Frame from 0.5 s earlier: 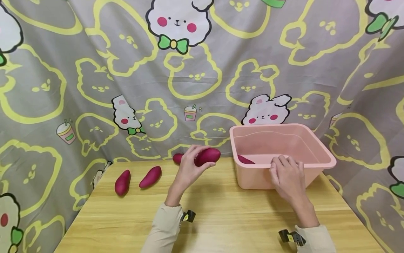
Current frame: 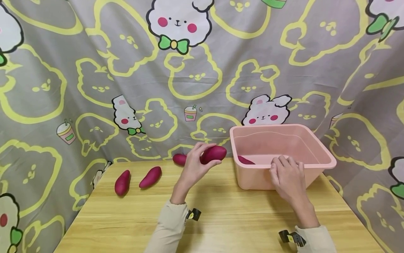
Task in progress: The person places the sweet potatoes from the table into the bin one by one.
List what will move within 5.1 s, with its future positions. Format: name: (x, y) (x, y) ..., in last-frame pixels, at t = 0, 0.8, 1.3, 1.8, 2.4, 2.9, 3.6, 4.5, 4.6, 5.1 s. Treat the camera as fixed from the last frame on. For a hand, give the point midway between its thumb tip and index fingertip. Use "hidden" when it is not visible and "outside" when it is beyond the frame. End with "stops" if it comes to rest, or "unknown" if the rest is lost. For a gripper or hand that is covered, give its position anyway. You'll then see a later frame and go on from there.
plump purple sweet potato: (214, 154) (227, 152) (234, 151) (243, 151) (249, 153) (252, 154) hidden hidden hidden hidden
left hand: (219, 154) (232, 152) (240, 151) (248, 151) (251, 151) (253, 153) (256, 158) (241, 155) (237, 155) (221, 156)

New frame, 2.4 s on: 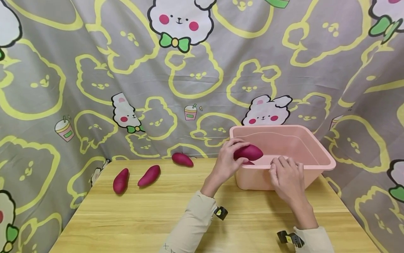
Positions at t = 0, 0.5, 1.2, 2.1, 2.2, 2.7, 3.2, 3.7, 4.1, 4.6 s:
left hand: (250, 152) (253, 153) (256, 158) (241, 155) (237, 155) (221, 155) (206, 159) (192, 158) (180, 157) (172, 157)

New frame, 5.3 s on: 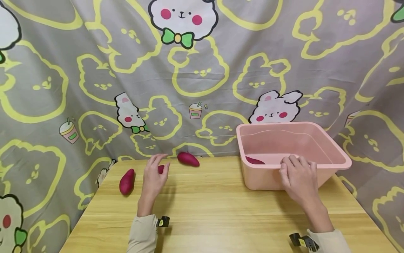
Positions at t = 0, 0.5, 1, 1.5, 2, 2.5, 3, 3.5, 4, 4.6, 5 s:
long purple sweet potato: (155, 175) (155, 175) (155, 175) (156, 175) (156, 175) (156, 175) (156, 175) (156, 174) (157, 171) (156, 167) (157, 166)
left hand: (168, 161) (164, 164) (161, 168) (160, 170) (160, 172) (160, 173) (159, 173) (160, 171) (160, 168) (159, 165) (159, 164)

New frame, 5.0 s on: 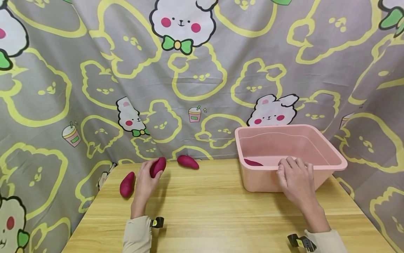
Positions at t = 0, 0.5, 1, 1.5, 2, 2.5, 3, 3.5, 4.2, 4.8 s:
long purple sweet potato: (157, 168) (158, 165) (159, 163) (161, 162) (166, 161) (168, 161) (176, 161) (184, 160) (197, 158) (205, 158)
left hand: (159, 166) (160, 164) (161, 162) (164, 160) (169, 160) (171, 159) (179, 160) (188, 159) (200, 158) (208, 157)

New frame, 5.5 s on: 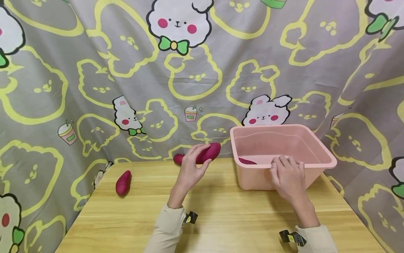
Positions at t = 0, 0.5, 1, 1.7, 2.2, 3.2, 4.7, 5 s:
long purple sweet potato: (208, 153) (216, 151) (226, 149) (238, 148) (246, 150) (254, 156) (249, 156) (249, 156)
left hand: (211, 153) (220, 150) (230, 149) (241, 148) (249, 151) (257, 156) (235, 153) (225, 151)

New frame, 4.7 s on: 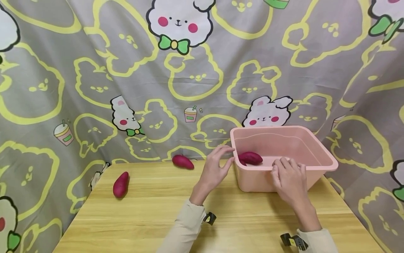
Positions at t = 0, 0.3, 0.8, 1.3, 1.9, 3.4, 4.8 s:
left hand: (236, 155) (226, 153) (209, 151) (197, 151) (189, 155) (185, 163) (183, 163)

